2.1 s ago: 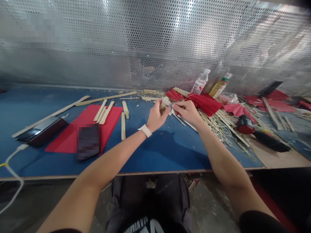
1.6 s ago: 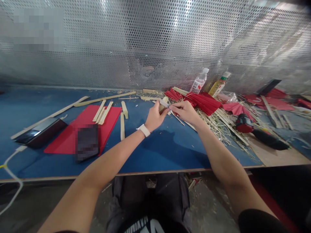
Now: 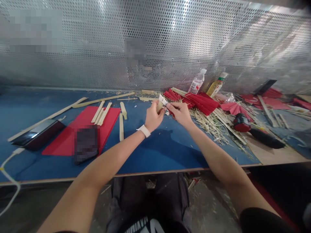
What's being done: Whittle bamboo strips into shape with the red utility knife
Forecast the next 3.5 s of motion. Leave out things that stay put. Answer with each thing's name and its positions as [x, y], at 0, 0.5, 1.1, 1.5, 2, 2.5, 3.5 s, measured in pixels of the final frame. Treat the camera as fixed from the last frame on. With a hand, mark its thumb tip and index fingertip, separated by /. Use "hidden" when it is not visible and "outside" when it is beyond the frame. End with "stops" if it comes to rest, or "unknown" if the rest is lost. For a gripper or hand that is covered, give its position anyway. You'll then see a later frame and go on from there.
red utility knife: [169, 106] [173, 102] [169, 110] [169, 110] [167, 111] [166, 112] [166, 114]
left hand: [165, 108]/[161, 105] [169, 108]/[162, 106] [167, 111]/[163, 106] [166, 112]/[163, 106] [164, 112]/[160, 108] [163, 115]/[157, 111] [163, 115]/[159, 111]
right hand: [165, 104]/[167, 112] [172, 98]/[168, 104] [165, 110]/[166, 115] [164, 110]/[167, 116] [163, 111]/[166, 118] stops

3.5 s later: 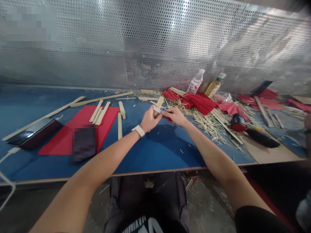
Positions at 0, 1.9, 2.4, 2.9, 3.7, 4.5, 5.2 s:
red utility knife: [165, 113] [167, 108] [168, 108] [165, 110] [168, 109] [124, 167] [153, 119]
left hand: [161, 115]/[158, 110] [163, 107]/[160, 107] [165, 109]/[160, 108] [168, 109]/[161, 109] [166, 107]/[162, 107] [164, 111]/[161, 108] [165, 112]/[161, 108]
right hand: [160, 112]/[164, 119] [163, 106]/[167, 115] [163, 105]/[168, 115] [163, 109]/[167, 117] [164, 108]/[169, 117] [106, 187]/[110, 170] unknown

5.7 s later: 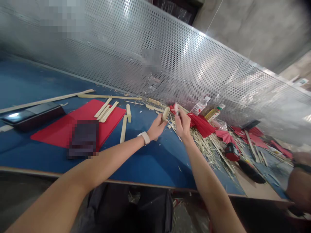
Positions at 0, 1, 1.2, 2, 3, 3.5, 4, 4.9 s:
red utility knife: [178, 113] [172, 121] [171, 123] [172, 123] [174, 120] [173, 120] [171, 121] [166, 125]
flat bamboo strip with rounded tip: [165, 119] [161, 121] stops
right hand: [172, 116]/[169, 113] [169, 120]/[170, 123] [168, 122]/[172, 123] [171, 122]/[171, 125] [171, 120]/[170, 120] [169, 122]/[170, 125] [169, 121]/[169, 122] [164, 124]/[166, 125]

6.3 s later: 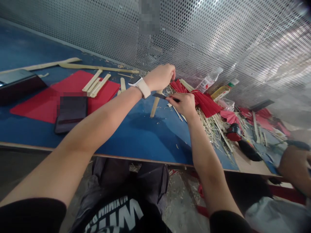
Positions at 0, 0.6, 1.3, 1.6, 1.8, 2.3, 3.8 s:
red utility knife: [169, 98] [167, 99] [166, 99] [167, 101] [164, 106] [165, 101] [190, 97]
flat bamboo strip with rounded tip: [157, 99] [156, 100] [156, 99] [156, 99] [154, 98] [156, 99] [182, 89]
left hand: [172, 73]/[174, 81] [170, 71]/[173, 81] [171, 71]/[171, 80] [170, 70]/[170, 80] [168, 69]/[167, 79] [168, 71]/[171, 80] [175, 52]/[176, 58]
right hand: [166, 97]/[167, 99] [165, 98]/[165, 98] [164, 98]/[164, 99] [163, 101]/[164, 103] [161, 105]/[163, 106] [163, 99]/[163, 100] [178, 90]/[179, 92]

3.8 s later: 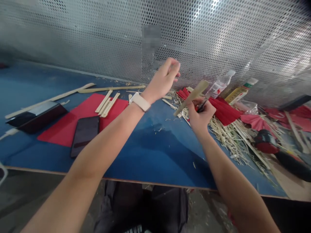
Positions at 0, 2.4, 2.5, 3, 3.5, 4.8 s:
red utility knife: [202, 106] hidden [182, 115] [173, 117] [180, 113] [171, 116]
flat bamboo strip with rounded tip: [191, 98] [179, 92] [169, 109] [157, 116] [166, 108] [161, 110]
left hand: [180, 64]/[181, 69] [190, 110]/[197, 109] [169, 94]/[170, 90] [163, 101]/[161, 105] [168, 115]/[163, 121] [166, 113]/[164, 117]
right hand: [187, 100]/[188, 102] [173, 99]/[175, 107] [170, 103]/[172, 109] [155, 117]/[159, 118] [164, 109]/[167, 112] [171, 116]/[169, 118]

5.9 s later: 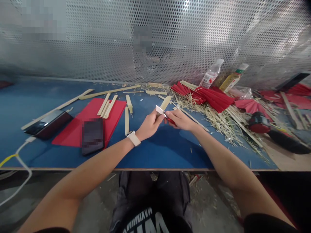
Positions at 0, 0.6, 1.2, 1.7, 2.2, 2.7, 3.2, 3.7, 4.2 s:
red utility knife: [167, 117] [164, 113] [165, 115] [165, 112] [169, 112] [168, 114] [167, 113] [172, 110] [168, 112]
left hand: [167, 114]/[162, 119] [164, 110]/[160, 116] [163, 114]/[161, 117] [164, 112]/[158, 118] [161, 106]/[161, 112] [167, 115]/[164, 113] [166, 114]/[162, 112] [170, 112]/[159, 117] [165, 112]/[160, 114]
right hand: [164, 112]/[167, 123] [161, 108]/[166, 121] [160, 110]/[169, 121] [164, 106]/[167, 119] [170, 105]/[168, 120] [165, 110]/[170, 121] [164, 109]/[172, 121] [173, 97]/[170, 114] [166, 107]/[169, 120]

